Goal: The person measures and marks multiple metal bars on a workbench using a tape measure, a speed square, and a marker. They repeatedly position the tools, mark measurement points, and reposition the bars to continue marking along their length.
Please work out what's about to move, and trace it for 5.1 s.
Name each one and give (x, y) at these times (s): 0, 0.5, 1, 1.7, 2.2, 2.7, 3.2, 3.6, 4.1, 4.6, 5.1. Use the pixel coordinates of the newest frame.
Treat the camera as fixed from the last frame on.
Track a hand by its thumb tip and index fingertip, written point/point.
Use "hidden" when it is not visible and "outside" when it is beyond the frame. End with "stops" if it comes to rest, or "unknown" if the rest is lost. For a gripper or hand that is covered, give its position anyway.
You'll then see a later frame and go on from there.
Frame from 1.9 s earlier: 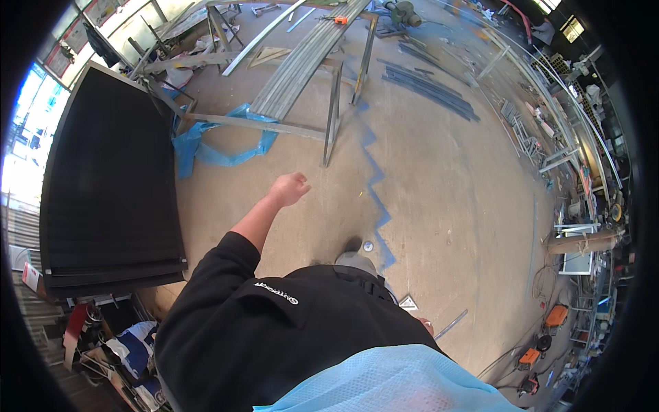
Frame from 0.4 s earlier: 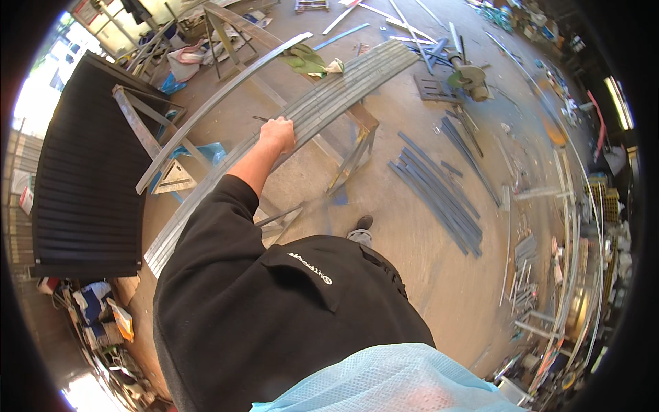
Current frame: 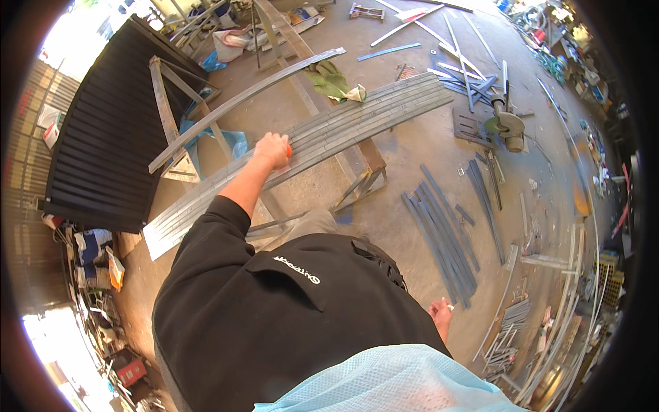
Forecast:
orange tape measure: (288, 150) (292, 49) (310, 49) (303, 47) stops
shiny plastic-wrapped metal bar: (235, 100) (235, 100) (235, 100) (245, 105) (246, 103) (240, 88) (253, 109) (267, 189) (261, 208) (259, 208) (256, 198)
white marker: (450, 307) hidden hidden (457, 248) (455, 242) (454, 237) (461, 142) (401, 148) (394, 158) (389, 159) (369, 163)
left hand: (287, 159)/(284, 141) (296, 61)/(291, 47) (314, 60)/(309, 49) (236, 119)/(236, 112) (236, 118)/(235, 112) (220, 111)/(218, 102) (213, 149)/(214, 133) (250, 209)/(252, 195) (259, 217)/(258, 210) (252, 220)/(251, 213) (225, 232)/(218, 220)
right hand: (441, 298)/(439, 299) (424, 294)/(423, 298) (415, 305)/(414, 308) (441, 243)/(443, 245) (436, 244)/(438, 245) (440, 229)/(440, 233) (450, 133)/(441, 135) (396, 132)/(386, 143) (384, 146)/(381, 153) (377, 151)/(374, 156) (356, 158)/(354, 164)

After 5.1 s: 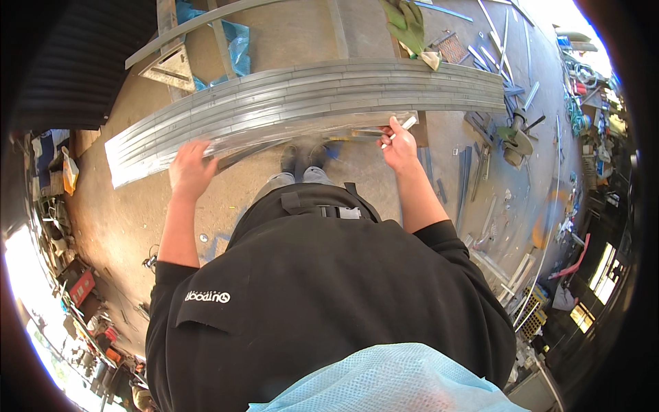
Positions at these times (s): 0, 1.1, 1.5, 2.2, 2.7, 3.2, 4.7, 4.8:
shiny plastic-wrapped metal bar: (270, 131) (254, 140) (235, 142) (232, 147) (232, 147) (232, 145) (259, 134) (260, 134)
white marker: (403, 129) (405, 125) (426, 127) (438, 125) (437, 125) (435, 126) (405, 124) (406, 123)
left hand: (214, 160)/(208, 144) (148, 196)/(138, 196) (132, 179)/(118, 184) (136, 176)/(130, 177) (136, 175)/(130, 176) (136, 175)/(130, 177) (115, 179)/(106, 187) (114, 179)/(102, 190)
right hand: (391, 117)/(386, 122) (391, 116)/(389, 118) (419, 113)/(414, 118) (431, 113)/(423, 119) (430, 113)/(421, 120) (430, 113)/(422, 119) (393, 116)/(387, 123) (393, 116)/(386, 124)

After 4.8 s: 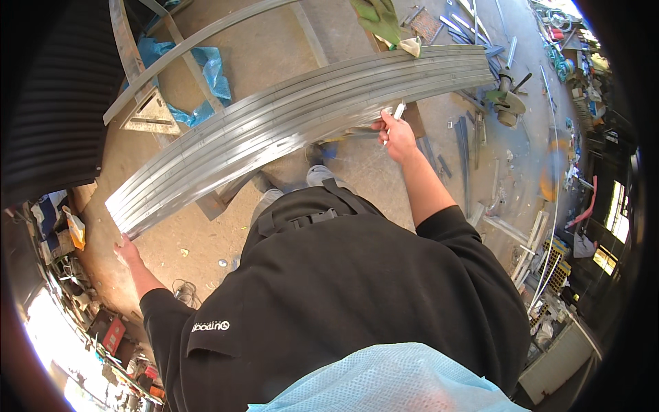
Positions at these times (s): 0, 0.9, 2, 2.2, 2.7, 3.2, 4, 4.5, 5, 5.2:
orange tape measure: hidden outside (381, 154) (382, 155) (265, 158) stops
white marker: (397, 114) outside (391, 142) (401, 137) (408, 92) (399, 89) (397, 93) (397, 94) (396, 93) (402, 91)
left hand: (122, 230)/(113, 243) (273, 295)/(259, 295) (370, 166)/(385, 130) (370, 166)/(385, 141) (264, 159)/(257, 148) (261, 156)/(254, 150) (258, 161)/(252, 154) (257, 161)/(252, 153) (259, 160)/(253, 153) (264, 159)/(258, 154)
right hand: (383, 110)/(378, 119) outside (376, 144)/(370, 142) (381, 146)/(379, 145) (398, 97)/(402, 103) (392, 94)/(400, 95) stops

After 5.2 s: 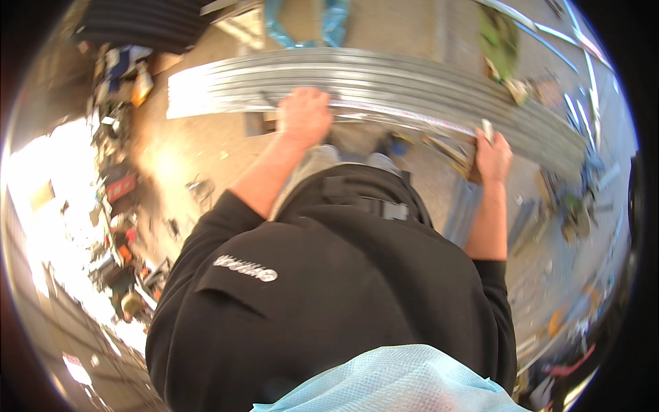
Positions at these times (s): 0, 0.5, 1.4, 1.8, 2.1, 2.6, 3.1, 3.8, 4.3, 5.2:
orange tape measure: (314, 108) (337, 119) (297, 130) (282, 126) (275, 124) (281, 137) (291, 138) (287, 141) (289, 142) (282, 139)
white marker: (488, 131) (505, 138) (495, 141) (482, 137) (372, 106) (355, 128) (369, 139) (363, 142) (365, 145) (360, 150)
left hand: (322, 112)/(320, 104) (334, 120)/(334, 111) (279, 133)/(278, 123) (266, 135)/(267, 127) (272, 133)/(277, 124) (189, 111)/(184, 109) (195, 110)/(194, 104) (194, 108)/(192, 104) (193, 108)/(191, 104) (184, 106)/(178, 103)
right hand: (478, 129)/(485, 136) (494, 137)/(497, 146) (474, 138)/(476, 134) (462, 132)/(458, 124) (361, 109)/(351, 103) (337, 135)/(331, 130) (349, 144)/(342, 139) (340, 147)/(338, 142) (342, 150)/(339, 145) (334, 152)/(329, 145)

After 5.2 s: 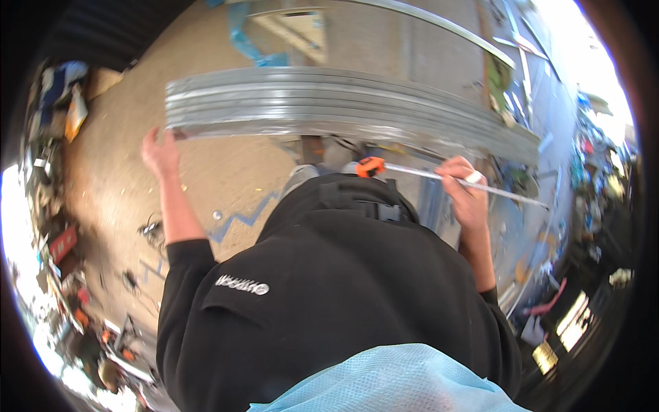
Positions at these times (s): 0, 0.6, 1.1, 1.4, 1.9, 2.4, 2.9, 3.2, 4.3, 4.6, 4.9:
orange tape measure: (371, 167) (408, 173) (381, 168) (330, 166) (291, 161) (293, 159) (283, 156) (283, 156) (280, 159) (274, 159) (294, 163)
shiny plastic-wrapped metal bar: (324, 128) (324, 128) (324, 128) (323, 125) (324, 124) (329, 126) (332, 124) (334, 123) (341, 130) (350, 129) (359, 129)
white marker: (471, 178) (488, 185) (483, 173) (478, 154) (480, 152) (481, 151) (481, 151) (482, 151) (483, 154) (482, 154) (486, 157)
left hand: (169, 128)/(159, 125) (395, 176)/(400, 166) (386, 153)/(385, 153) (328, 144)/(326, 143) (279, 142)/(279, 141) (281, 141)/(281, 141) (275, 137)/(272, 136) (279, 136)/(275, 136) (276, 139)/(272, 138) (268, 140)/(266, 142) (295, 145)/(294, 146)
right hand: (441, 179)/(437, 173) (464, 182)/(459, 178) (471, 169)/(465, 164) (469, 150)/(465, 154) (470, 148)/(466, 151) (471, 148)/(467, 151) (471, 147)/(468, 151) (472, 148)/(468, 152) (472, 150)/(468, 155) stops

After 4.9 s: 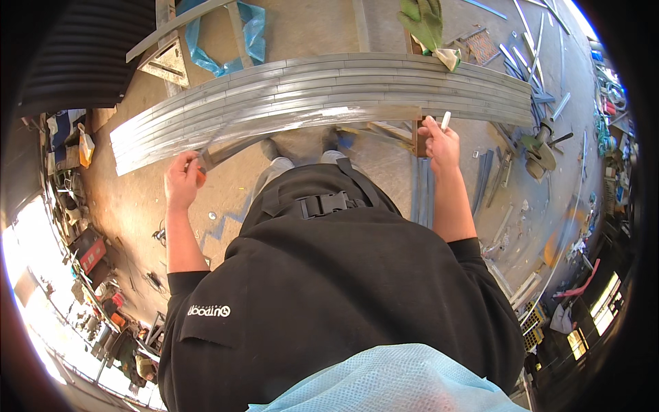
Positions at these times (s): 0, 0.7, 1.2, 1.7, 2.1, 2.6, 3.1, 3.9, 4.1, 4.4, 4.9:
orange tape measure: (198, 175) (261, 151) (260, 143) (260, 136) (261, 138) (261, 142) (260, 142) (260, 141) (266, 143) (286, 147) (255, 153)
white marker: (445, 122) (443, 110) (432, 102) (430, 103) (429, 102) (428, 101) (428, 100) (426, 99) (451, 103) (418, 90) (250, 134)
left hand: (195, 160)/(197, 160) (269, 129)/(267, 129) (265, 122)/(261, 122) (265, 118)/(259, 119) (263, 119)/(259, 120) (264, 119)/(258, 121) (263, 118)/(258, 119) (266, 117)/(261, 117) (272, 121)/(272, 120) (284, 121)/(287, 118) (232, 147)/(236, 145)
right hand: (427, 118)/(425, 122) (423, 109)/(421, 108) (418, 106)/(419, 106) (418, 105)/(420, 105) (417, 103)/(419, 103) (417, 103)/(417, 104) (416, 103)/(417, 104) (415, 101)/(417, 102) (439, 99)/(438, 99) (399, 88)/(390, 81) (247, 144)/(250, 147)

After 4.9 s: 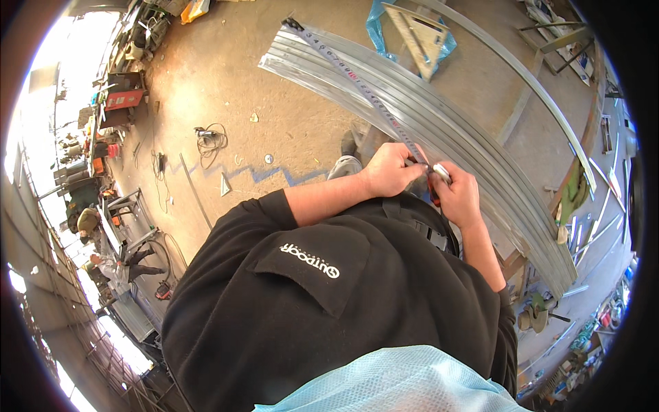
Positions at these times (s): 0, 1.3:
orange tape measure: (435, 192) (398, 129)
white marker: (442, 173) (402, 133)
left hand: (423, 168)/(424, 168) (276, 70)/(275, 69)
right hand: (433, 177)/(431, 180) (400, 136)/(404, 141)

